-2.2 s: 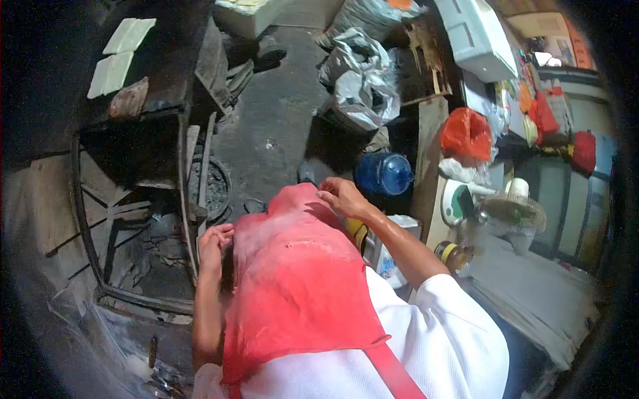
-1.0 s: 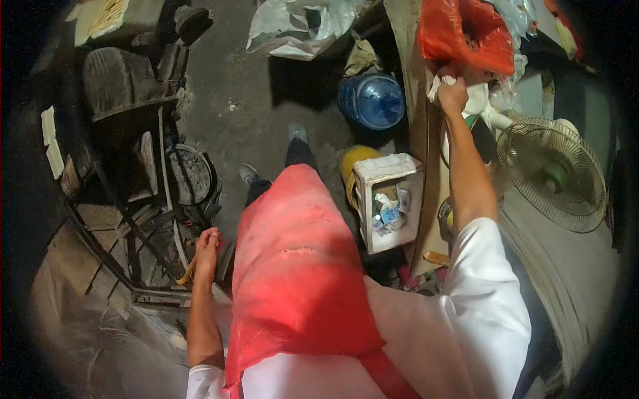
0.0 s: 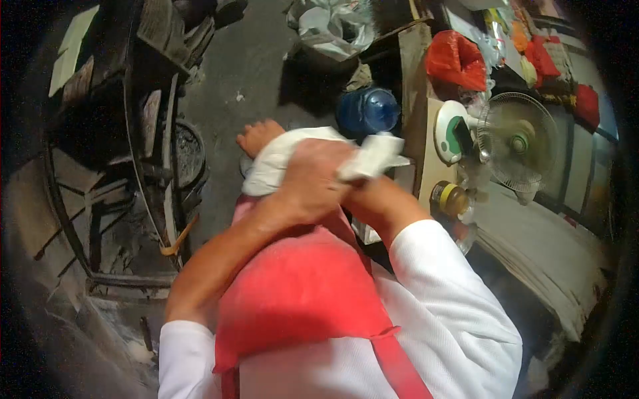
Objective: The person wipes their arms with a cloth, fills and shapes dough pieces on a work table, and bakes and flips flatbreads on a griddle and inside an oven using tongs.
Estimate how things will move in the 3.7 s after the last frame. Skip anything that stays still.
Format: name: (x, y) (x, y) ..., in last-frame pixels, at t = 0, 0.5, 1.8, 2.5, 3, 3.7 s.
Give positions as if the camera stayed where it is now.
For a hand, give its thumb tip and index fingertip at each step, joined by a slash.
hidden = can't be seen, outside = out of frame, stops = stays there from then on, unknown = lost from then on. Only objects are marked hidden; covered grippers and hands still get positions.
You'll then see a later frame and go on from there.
white cloth: (300, 155) (245, 78) (191, 117) (179, 196) (155, 168) (274, 68)
left hand: (348, 182)/(361, 160) (247, 108)/(240, 107) (254, 77)/(257, 70) (275, 148)/(274, 145) (210, 80)/(213, 80) (214, 113)/(222, 118)
right hand: (246, 147)/(245, 140) (258, 129)/(257, 122) (221, 127)/(208, 111) (212, 191)/(217, 180) (203, 168)/(188, 149) (291, 67)/(276, 71)

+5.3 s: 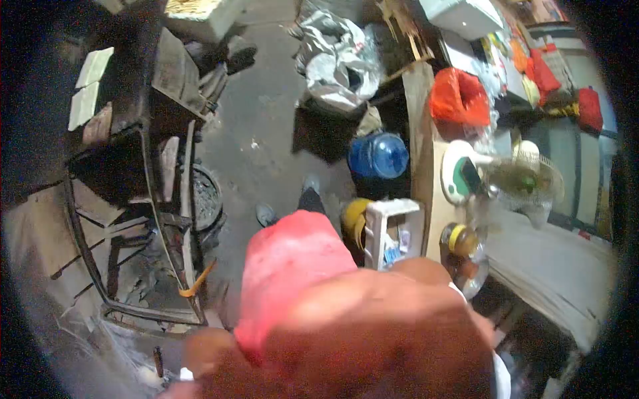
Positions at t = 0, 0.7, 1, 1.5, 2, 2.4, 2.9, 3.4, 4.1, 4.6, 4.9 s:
white cloth: hidden (520, 292) (469, 328) (416, 352) (434, 378) (327, 180) (445, 147) (453, 132) stops
left hand: (313, 263)/(330, 227) (245, 331)/(270, 301) (281, 335)/(315, 315) (317, 375)/(353, 364) outside/(476, 395) (327, 207)/(340, 178) (420, 131)/(418, 119) (510, 76)/(504, 60) unknown
right hand: (521, 320)/(541, 282) outside (353, 378)/(325, 370) (364, 363)/(279, 289) (439, 338)/(384, 297) (378, 219)/(381, 188) (454, 152)/(454, 156) (465, 115)/(463, 114) unknown

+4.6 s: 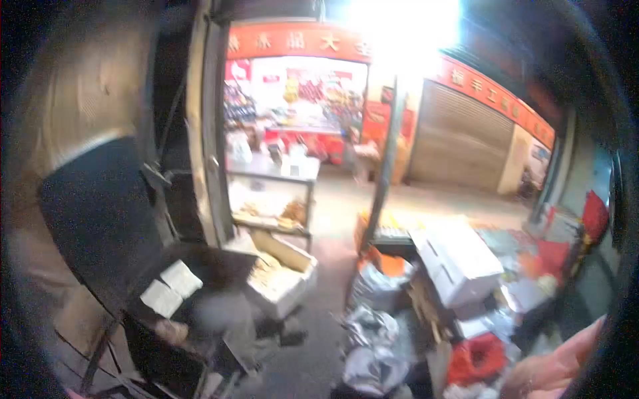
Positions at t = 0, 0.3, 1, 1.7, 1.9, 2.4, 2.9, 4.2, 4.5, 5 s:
square flatbread: (168, 303) (168, 303) (168, 303) (174, 297) (176, 295) (176, 292) (177, 296) (177, 296) (177, 296) hidden
left hand: (101, 313)/(91, 240) (219, 340)/(212, 302) (179, 314)/(169, 302) (185, 285)/(180, 275) (169, 293)/(159, 281) (193, 291)/(186, 275) (237, 329)/(242, 328) outside unknown
right hand: (468, 242)/(487, 205) (387, 265)/(390, 243) (312, 376)/(320, 378) (278, 348)/(288, 351) (284, 355)/(292, 357) (294, 362)/(302, 364) (327, 384)/(330, 386) outside outside unknown

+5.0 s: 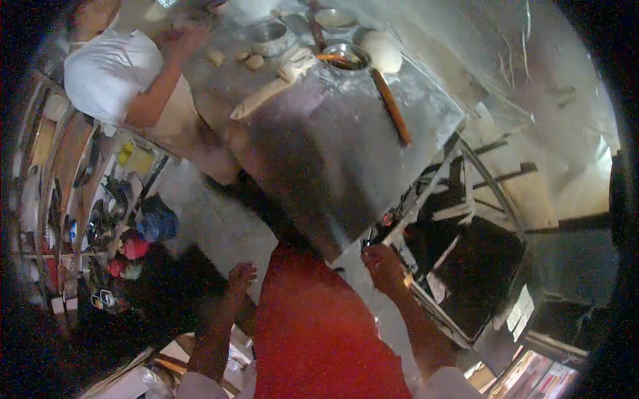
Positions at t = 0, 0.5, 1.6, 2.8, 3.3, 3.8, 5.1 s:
metal pot of dark filling: (270, 38) (270, 38) (226, 86) (261, 78) stops
strip of dough: (258, 99) (258, 99) (253, 101) (306, 182) (330, 169) (316, 148) (316, 148)
left hand: (238, 283)/(246, 278) (252, 67)/(255, 70) (213, 106)/(217, 110) (308, 168)/(317, 171) (310, 186)/(315, 182) (195, 208)/(205, 205) (45, 206)/(43, 204)
right hand: (366, 255)/(368, 250) (327, 148)/(335, 131) (270, 86)/(265, 75) (312, 175)/(300, 181) (302, 174)/(301, 170) (337, 200)/(333, 204) (205, 210)/(204, 207)

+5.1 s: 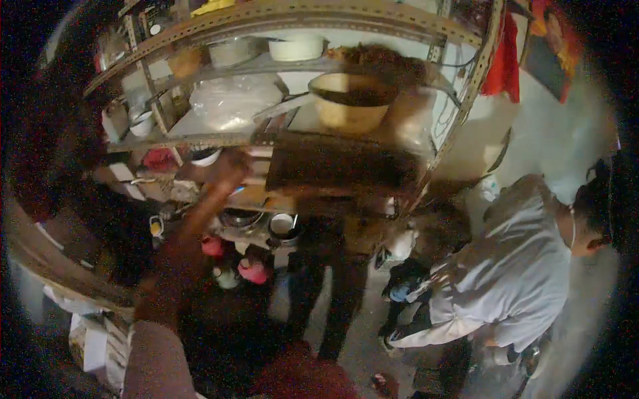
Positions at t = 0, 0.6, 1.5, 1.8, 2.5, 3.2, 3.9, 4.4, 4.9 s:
metal pot of pale filling: (236, 52) (239, 47) outside outside outside outside stops
left hand: (245, 162)/(243, 152) (230, 59)/(227, 48) outside outside outside outside outside outside outside
right hand: (377, 378)/(375, 371) (327, 363)/(331, 359) outside outside outside outside outside outside outside

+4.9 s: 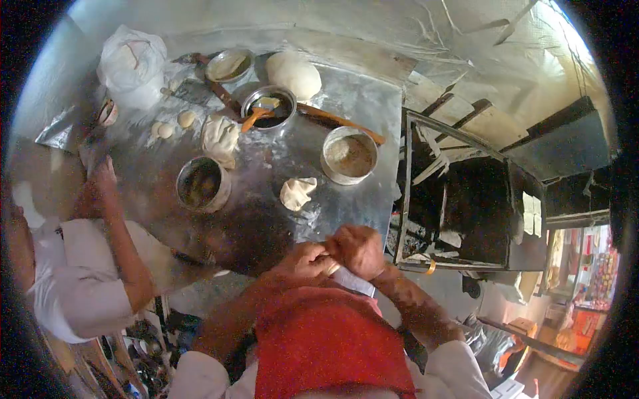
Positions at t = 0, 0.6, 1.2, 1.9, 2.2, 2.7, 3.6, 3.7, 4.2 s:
strip of dough: (329, 266) (320, 243) (324, 227) (326, 217) (326, 215) (308, 177) (325, 136) stops
left hand: (333, 268)/(336, 261) (328, 244)/(328, 216) (317, 235)/(320, 227) (319, 224)/(321, 219) (319, 223)/(318, 215) (303, 181)/(307, 174) (316, 136)/(325, 138) (317, 133)/(329, 137) (309, 133)/(325, 136)
right hand: (333, 241)/(340, 239) (322, 240)/(326, 219) (331, 233)/(332, 222) (333, 220)/(337, 209) (333, 217)/(335, 210) (333, 189)/(335, 182) (347, 139)/(350, 144) (343, 134)/(344, 139) (338, 167)/(339, 140)

